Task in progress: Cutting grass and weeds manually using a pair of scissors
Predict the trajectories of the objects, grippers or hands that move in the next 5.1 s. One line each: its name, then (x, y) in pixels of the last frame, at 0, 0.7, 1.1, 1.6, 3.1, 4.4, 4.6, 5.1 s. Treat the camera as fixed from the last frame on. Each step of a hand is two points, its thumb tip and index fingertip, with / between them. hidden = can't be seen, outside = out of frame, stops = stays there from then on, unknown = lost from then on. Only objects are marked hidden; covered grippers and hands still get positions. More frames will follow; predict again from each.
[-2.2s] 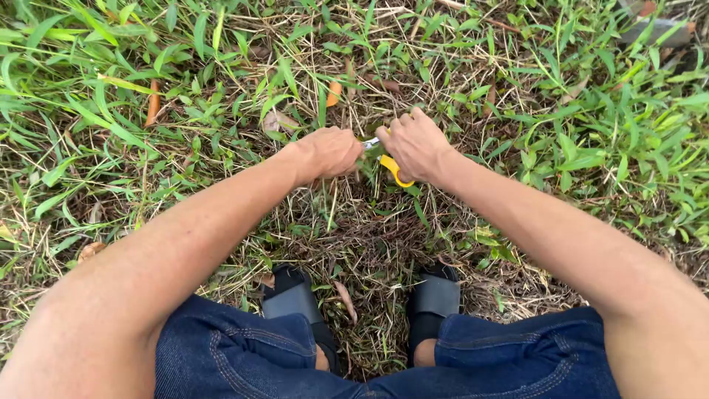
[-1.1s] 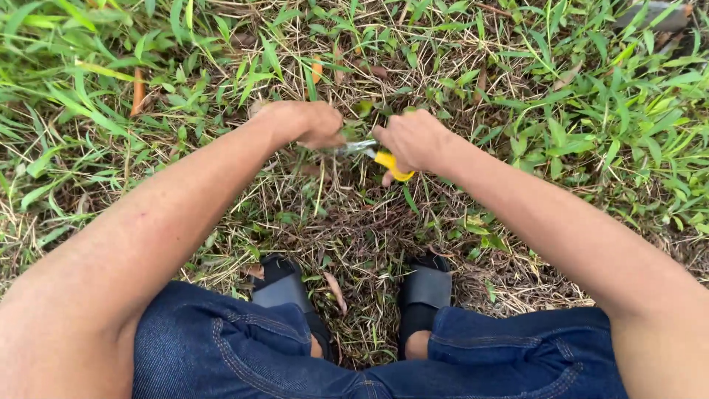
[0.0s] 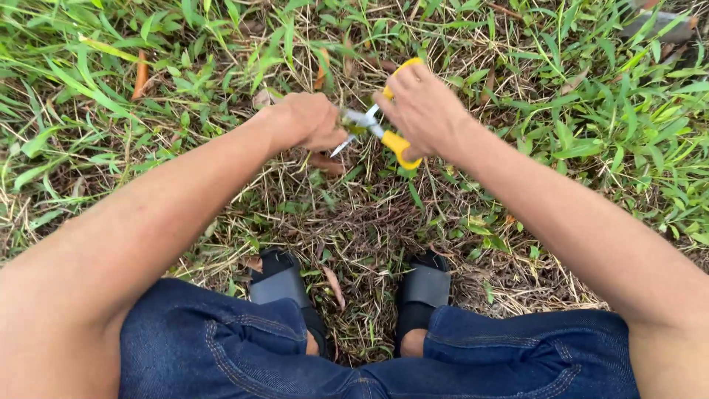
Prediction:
yellow-handled scissors: (378, 129) (378, 138) (378, 147) (376, 154) (500, 148) (434, 163) stops
left hand: (344, 133)/(319, 143) (354, 138)/(328, 136) (338, 122)/(324, 127) (351, 119)/(346, 127) (384, 159)/(377, 147) (381, 152)/(369, 140) (387, 158)/(374, 142) (388, 161)/(374, 142)
right hand: (400, 161)/(383, 92) (384, 169)/(391, 113) (376, 166)/(389, 136) (362, 185)/(387, 141) (527, 186)/(528, 134) (455, 187)/(449, 143) (444, 189)/(442, 140) (449, 188)/(450, 148)

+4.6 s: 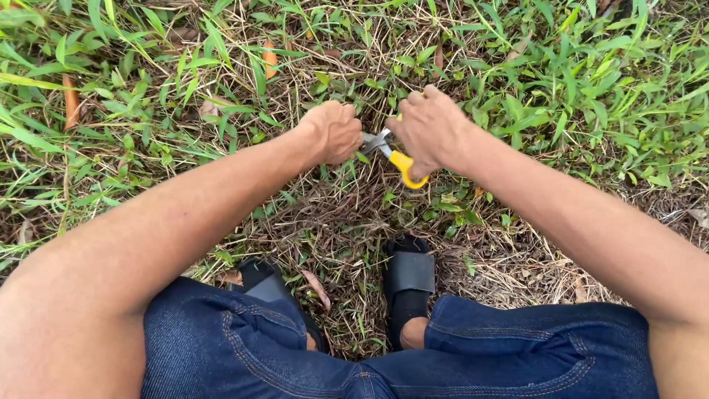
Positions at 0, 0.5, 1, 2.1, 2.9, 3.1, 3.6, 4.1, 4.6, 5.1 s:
yellow-handled scissors: (389, 151) (392, 155) (384, 159) (398, 154) (443, 118) (431, 101) (423, 133) (434, 111) (386, 129) (355, 145)
left hand: (348, 152)/(332, 138) (349, 155)/(332, 137) (343, 151)/(330, 137) (351, 153)/(331, 142) (326, 153)/(336, 133) (315, 177)/(354, 128) (282, 175)/(328, 140) (329, 165)/(322, 147) (319, 141)/(311, 138) (323, 147)/(300, 146)
right hand: (408, 175)/(398, 126) (412, 173)/(407, 132) (391, 190)/(388, 127) (417, 160)/(433, 131) (472, 107)/(472, 84) (460, 73)/(453, 61) (463, 140)/(449, 99) (479, 117)/(507, 112) (413, 161)/(405, 105) (365, 134)/(380, 121)

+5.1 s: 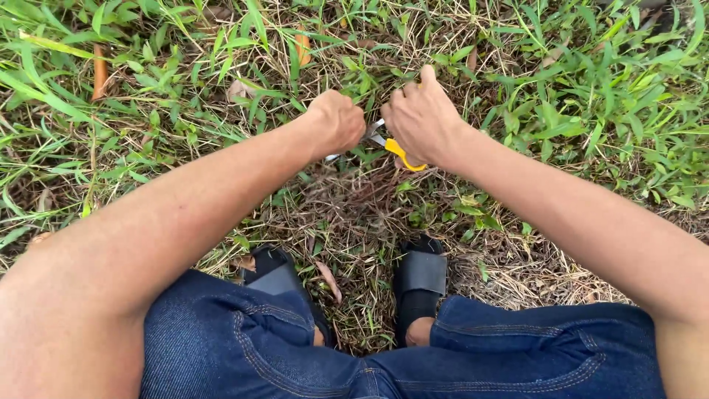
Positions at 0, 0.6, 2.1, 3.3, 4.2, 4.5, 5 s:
yellow-handled scissors: (383, 140) (385, 133) (460, 72) (420, 67) (474, 52) (414, 98) (407, 85)
left hand: (349, 139)/(327, 137) (372, 136)/(347, 132) (316, 221)/(337, 200) (340, 94)/(324, 113) (341, 84)/(324, 103) (341, 77)/(325, 100) (340, 79)/(325, 100)
right hand: (395, 130)/(411, 118) (394, 170)/(412, 106) (495, 63)/(496, 45) (461, 91)/(429, 21) (518, 93)/(501, 28) (441, 129)/(438, 66) (435, 112)/(423, 43)

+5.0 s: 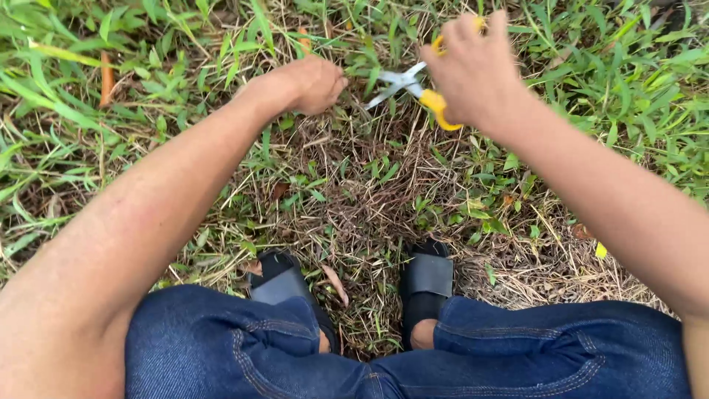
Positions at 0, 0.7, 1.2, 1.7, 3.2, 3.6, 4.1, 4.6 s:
yellow-handled scissors: (417, 88) (435, 97) (426, 96) (422, 99) (164, 106) outside (56, 211) (51, 227)
left hand: (349, 82)/(334, 104) (342, 90)/(328, 104) (345, 93)/(328, 112) (339, 99)/(328, 110) (116, 251)/(81, 285) (90, 301)/(81, 279) (209, 305)/(192, 239) (96, 285)/(83, 271)
right hand: (445, 115)/(433, 45) (446, 129)/(462, 91) (430, 136)/(445, 77) (425, 133)/(456, 93) (228, 143)/(211, 85) outside (93, 276)/(79, 195) (125, 248)/(57, 208)

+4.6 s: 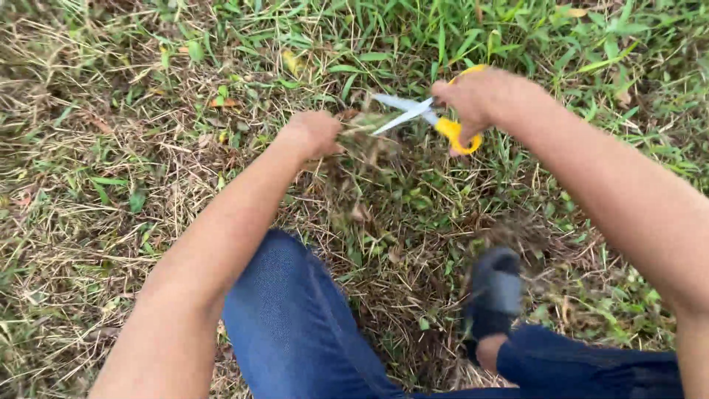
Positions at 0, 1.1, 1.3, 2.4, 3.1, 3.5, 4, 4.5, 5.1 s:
yellow-handled scissors: (432, 115) (413, 179) (422, 181) (420, 180) (418, 175) (422, 177) (417, 172) (417, 166) (467, 152)
clump of grass with dry stems: (357, 142) (367, 163) (371, 168) (390, 159) (389, 158) (387, 151) (391, 142) (391, 130) hidden
left hand: (339, 160)/(332, 146) (365, 159)/(361, 148) (373, 164)/(368, 153) (396, 155)/(397, 151) (403, 147)/(406, 137) (397, 147)/(401, 133) (403, 133)/(399, 123) (398, 118)/(395, 108) (383, 129)/(368, 120)
right hand: (462, 157)/(442, 109) (426, 191)/(416, 168) (432, 207)/(424, 169) (411, 208)/(414, 169) (412, 201)/(420, 180) (419, 204)/(427, 187) (413, 206)/(422, 166) (425, 199)/(442, 160) (485, 178)/(486, 147)

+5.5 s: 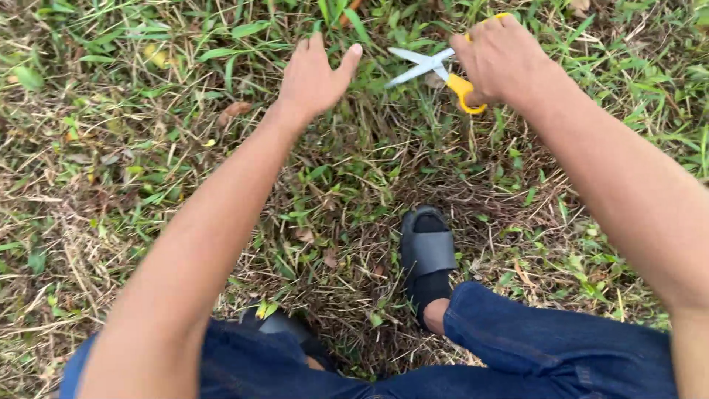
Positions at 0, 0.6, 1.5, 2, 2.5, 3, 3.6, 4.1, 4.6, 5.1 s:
yellow-handled scissors: (443, 70) (390, 90) (409, 117) (428, 156) (364, 181) (370, 184) (356, 188) (377, 166) (397, 135) (446, 165)
tuft of green weeds: hidden hidden hidden (351, 164) (347, 181) (341, 178) (336, 170) (313, 164) (322, 135) hidden
left hand: (361, 52)/(321, 40) (333, 137)/(319, 140) (297, 155)/(298, 138) (324, 172)/(327, 166) (323, 179)/(318, 186) (321, 175)/(314, 177) (324, 169)/(327, 173) (305, 148)/(303, 156) (292, 142)/(286, 103) (354, 217)/(372, 173)
right hand: (460, 110)/(472, 56) (420, 116)/(395, 61) (434, 131)/(419, 97) (448, 188)/(446, 142) (382, 217)/(378, 166) (391, 201)/(379, 170) (356, 209)/(361, 163) (394, 180)/(391, 156) (406, 175)/(411, 117) (474, 198)/(474, 158)

